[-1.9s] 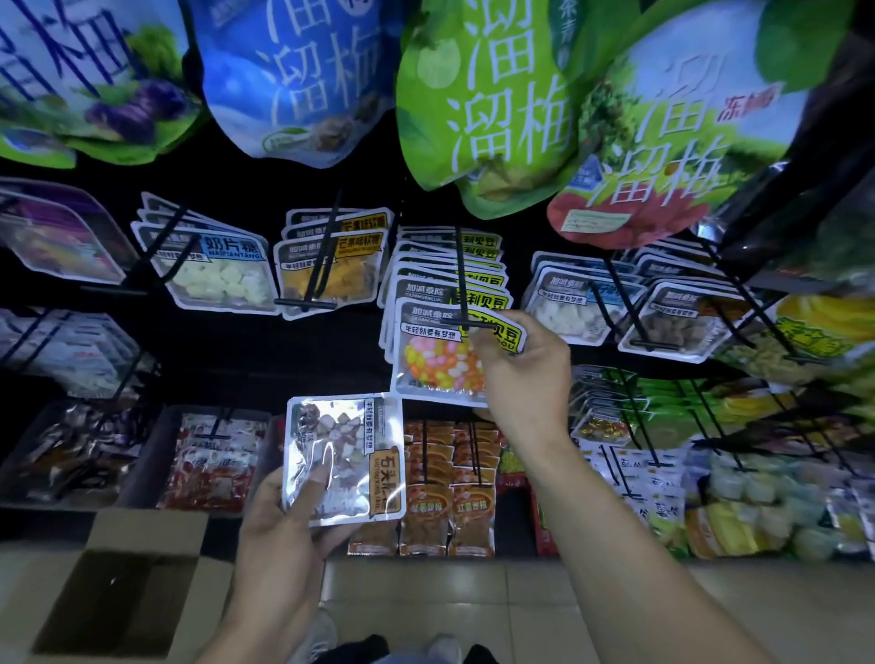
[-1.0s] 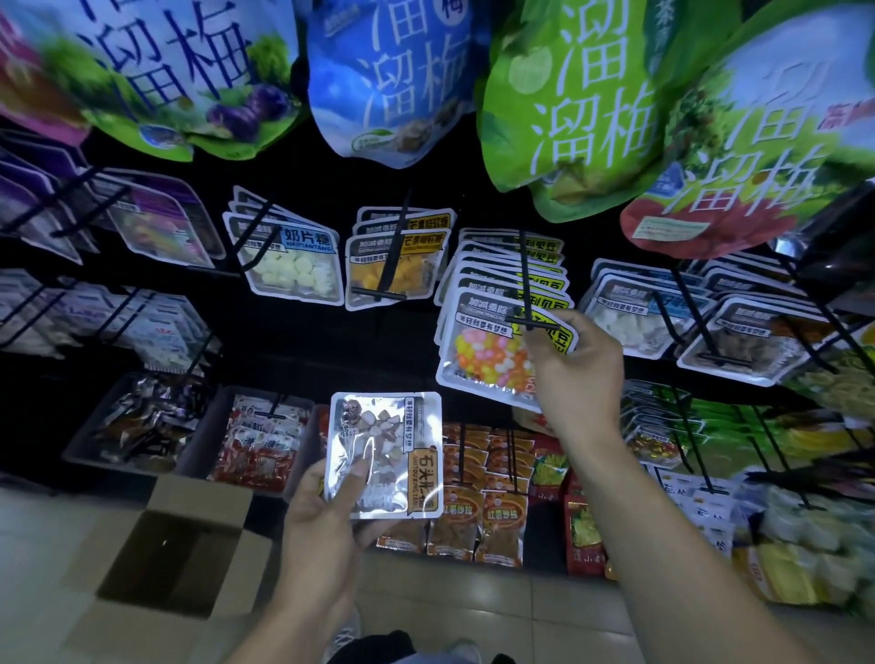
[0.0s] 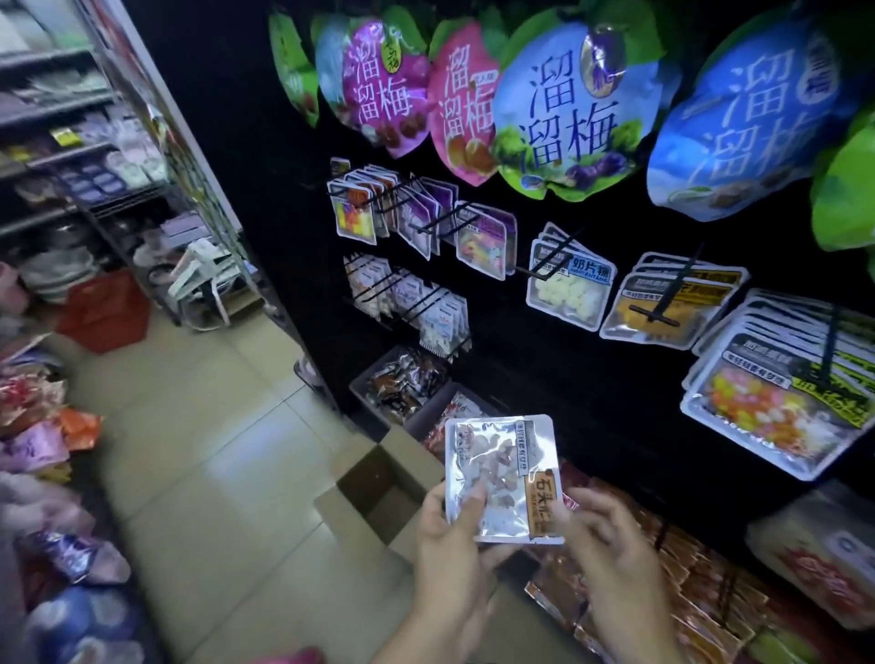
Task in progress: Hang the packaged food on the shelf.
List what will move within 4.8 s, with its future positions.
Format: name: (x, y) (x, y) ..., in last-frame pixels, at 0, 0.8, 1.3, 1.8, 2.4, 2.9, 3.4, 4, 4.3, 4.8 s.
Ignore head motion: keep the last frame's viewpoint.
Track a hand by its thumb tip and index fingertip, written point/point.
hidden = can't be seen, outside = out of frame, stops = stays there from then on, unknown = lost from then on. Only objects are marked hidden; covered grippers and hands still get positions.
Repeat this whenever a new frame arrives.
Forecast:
silver candy packet with brown label: (503, 479) (397, 440) (419, 415) (458, 451) (470, 419) (470, 425) (470, 426) (470, 423) (477, 415) (510, 370)
left hand: (487, 487)/(482, 483) (347, 419)/(354, 420) (360, 395)/(365, 393) (416, 425)/(405, 433) (422, 404)/(420, 396) (425, 404)/(425, 398) (429, 403)/(428, 405) (431, 398)/(427, 398) (441, 396)/(437, 394) (453, 345)/(463, 347)
right hand: (545, 508)/(556, 501) (380, 415)/(375, 412) (391, 375)/(388, 376) (446, 399)/(454, 400) (467, 371)/(466, 379) (471, 377)/(471, 385) (465, 379)/(469, 387) (465, 377)/(469, 385) (471, 371)/(470, 378) (505, 334)/(498, 339)

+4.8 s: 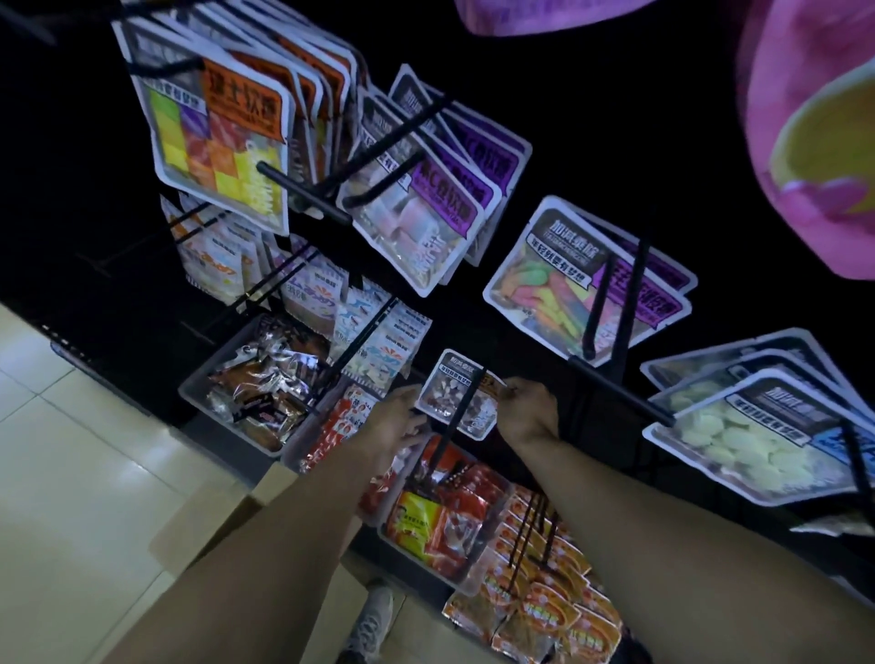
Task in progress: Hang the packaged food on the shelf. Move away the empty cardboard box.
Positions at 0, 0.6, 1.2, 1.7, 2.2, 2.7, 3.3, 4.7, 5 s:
silver candy packet with brown label: (462, 394) (476, 362) (476, 362) hidden hidden hidden hidden hidden hidden
empty cardboard box: (243, 562) (243, 562) (243, 562) (256, 575) (79, 626) outside outside outside outside
left hand: (415, 397)/(423, 392) (376, 463)/(397, 450) (202, 658)/(183, 642) (249, 623)/(237, 616) outside outside outside outside outside
right hand: (508, 392)/(492, 394) (543, 396)/(555, 370) (286, 627)/(302, 587) (305, 547)/(304, 532) (162, 583)/(169, 559) outside outside outside outside

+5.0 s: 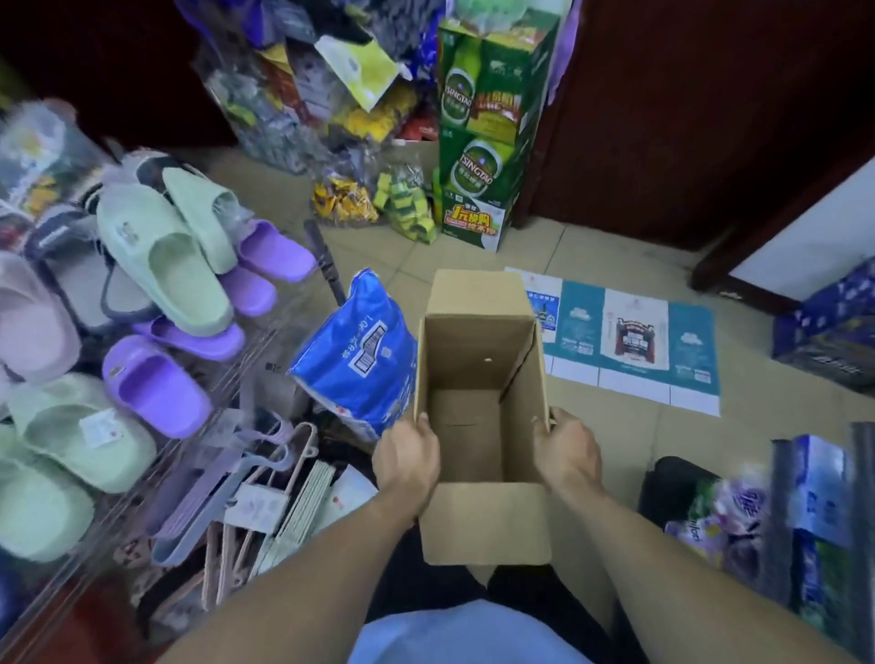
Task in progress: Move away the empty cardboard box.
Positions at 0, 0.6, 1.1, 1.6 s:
empty cardboard box: (481, 407) (502, 328) (477, 371) (465, 365)
left hand: (418, 414)/(413, 424) (461, 335)/(455, 341) (441, 369)/(444, 364) (435, 362)/(432, 350)
right hand: (539, 417)/(540, 426) (532, 340)/(537, 338) (496, 389)/(501, 385) (483, 388)/(491, 393)

